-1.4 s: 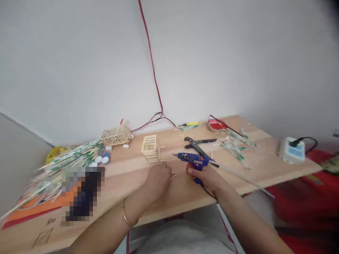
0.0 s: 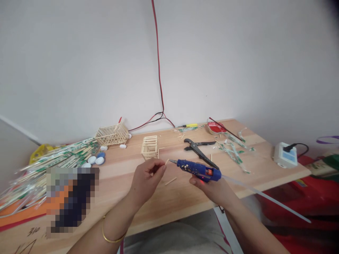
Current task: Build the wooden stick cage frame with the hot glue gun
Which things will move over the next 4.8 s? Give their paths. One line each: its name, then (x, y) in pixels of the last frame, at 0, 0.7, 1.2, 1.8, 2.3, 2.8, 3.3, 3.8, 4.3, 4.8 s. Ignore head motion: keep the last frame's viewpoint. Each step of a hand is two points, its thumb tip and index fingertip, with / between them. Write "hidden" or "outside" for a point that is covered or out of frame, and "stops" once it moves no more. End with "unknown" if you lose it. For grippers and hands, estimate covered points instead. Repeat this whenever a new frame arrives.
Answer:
blue hot glue gun: (200, 170) (200, 170) (199, 171) (196, 178) (195, 178) (192, 175) (196, 161) stops
short wooden stick: (166, 164) (166, 165) (166, 165) (159, 165) (159, 164) (151, 158) hidden hidden hidden hidden
left hand: (164, 167)/(166, 169) (167, 168)/(167, 169) (167, 168)/(166, 169) (160, 162)/(157, 167) (160, 163)/(157, 165) (150, 159)/(150, 161) (148, 146)/(151, 148) stops
right hand: (189, 178)/(188, 171) (189, 178)/(187, 171) (189, 179)/(192, 177) (184, 189)/(193, 187) (185, 187)/(193, 187) (183, 184)/(185, 180) (187, 166)/(191, 172) (188, 168)/(192, 172) stops

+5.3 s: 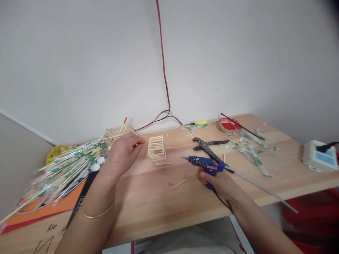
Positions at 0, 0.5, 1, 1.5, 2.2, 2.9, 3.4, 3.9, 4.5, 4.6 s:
blue hot glue gun: (207, 164) (207, 164) (207, 163) (209, 164) (205, 164) (205, 163) (207, 165) (219, 178) (215, 178) (214, 177)
short wooden stick: (180, 183) (180, 183) (180, 183) (183, 184) (189, 186) (187, 178) (181, 171) (178, 169) stops
left hand: (142, 144)/(146, 145) (147, 146)/(151, 148) (175, 167)/(174, 170) (180, 190)/(182, 189) (185, 184)/(185, 187) (184, 181)/(190, 178) (179, 176)/(183, 173) (178, 173)/(180, 172) stops
right hand: (199, 172)/(203, 175) (199, 172)/(203, 175) (201, 172)/(200, 173) (202, 173)/(200, 173) (199, 173)/(199, 173) (199, 172)/(198, 173) (201, 172)/(200, 175) (207, 188)/(212, 189) (203, 185)/(205, 186) (204, 186)/(202, 183)

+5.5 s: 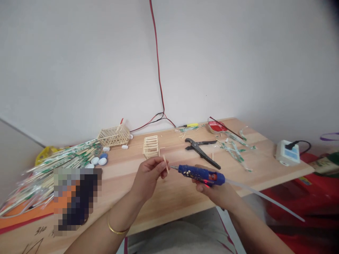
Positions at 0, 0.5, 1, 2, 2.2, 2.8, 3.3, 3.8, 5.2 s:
blue hot glue gun: (201, 174) (199, 177) (200, 177) (200, 178) (200, 178) (204, 169) (200, 170) (201, 170) (197, 161)
left hand: (167, 163)/(168, 165) (166, 163)/(166, 163) (165, 162)/(165, 163) (166, 163)/(166, 163) (166, 163)/(166, 163) (169, 166)/(170, 167) (172, 168)/(172, 170) (172, 168)/(173, 170) (152, 148)/(153, 151)
right hand: (193, 186)/(195, 182) (192, 187)/(198, 187) (191, 184)/(199, 186) (192, 188)/(202, 187) (191, 188)/(201, 188) (193, 178)/(200, 178) (191, 179)/(196, 178) (191, 176)/(193, 175) (191, 168)/(194, 169)

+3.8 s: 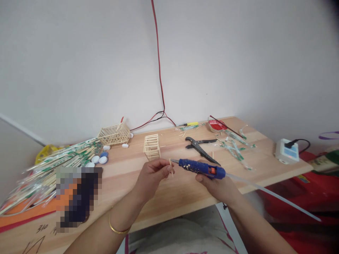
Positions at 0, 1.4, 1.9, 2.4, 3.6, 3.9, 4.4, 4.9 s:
blue hot glue gun: (202, 168) (198, 160) (198, 161) (198, 160) (188, 163) stops
left hand: (173, 167)/(174, 169) (153, 147)/(154, 150) (150, 147)/(153, 151) (149, 146)/(153, 147) (145, 154)/(143, 151) (144, 153)/(141, 151) (145, 154)/(144, 152) (145, 154)/(144, 152)
right hand: (192, 174)/(194, 174) (191, 166)/(194, 168) (191, 166)/(194, 168) (191, 166)/(194, 167) (192, 169)/(195, 167) (172, 149)/(171, 150) (162, 150)/(160, 149) (160, 150)/(158, 150)

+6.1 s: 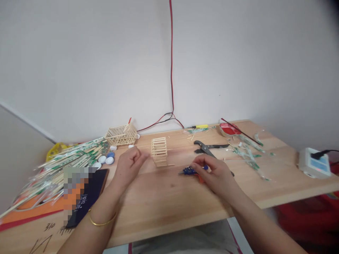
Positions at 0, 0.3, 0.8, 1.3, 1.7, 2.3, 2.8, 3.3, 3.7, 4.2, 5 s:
left hand: (145, 153)/(138, 163) (132, 146)/(138, 151) (162, 167)/(144, 139) (161, 166)/(150, 139) (160, 164)/(151, 140) (145, 156)/(152, 148) (144, 153)/(158, 153) (147, 154)/(162, 155) (148, 154)/(163, 160) (146, 158)/(143, 167) (154, 162)/(156, 159)
right hand: (193, 164)/(195, 167) (203, 187)/(213, 200) (190, 199)/(195, 208) (188, 201)/(193, 207) (187, 202)/(193, 209) (188, 198)/(193, 204) (176, 167)/(175, 153) (168, 164)/(168, 161) (170, 159)/(171, 158) (172, 158)/(173, 156) (171, 160)/(169, 158)

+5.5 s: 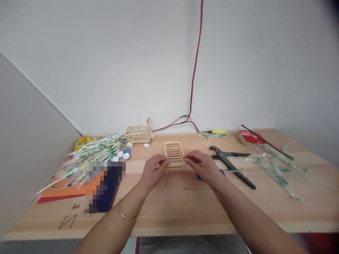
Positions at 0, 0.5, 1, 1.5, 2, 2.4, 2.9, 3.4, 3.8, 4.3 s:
left hand: (169, 161)/(169, 166) (169, 161)/(169, 165) (169, 160)/(169, 166) (157, 153)/(159, 152) (156, 160)/(156, 168) (189, 208)/(201, 206) (154, 155)/(158, 163) (167, 146)/(170, 147) (166, 149)/(171, 153) (172, 149)/(168, 151)
right hand: (187, 160)/(184, 159) (187, 160)/(184, 159) (187, 160)/(185, 158) (198, 154)/(193, 151) (196, 157)/(192, 156) (191, 204)/(184, 195) (231, 180)/(242, 194) (236, 153)/(235, 161) (239, 155)/(239, 163) (239, 155)/(239, 163)

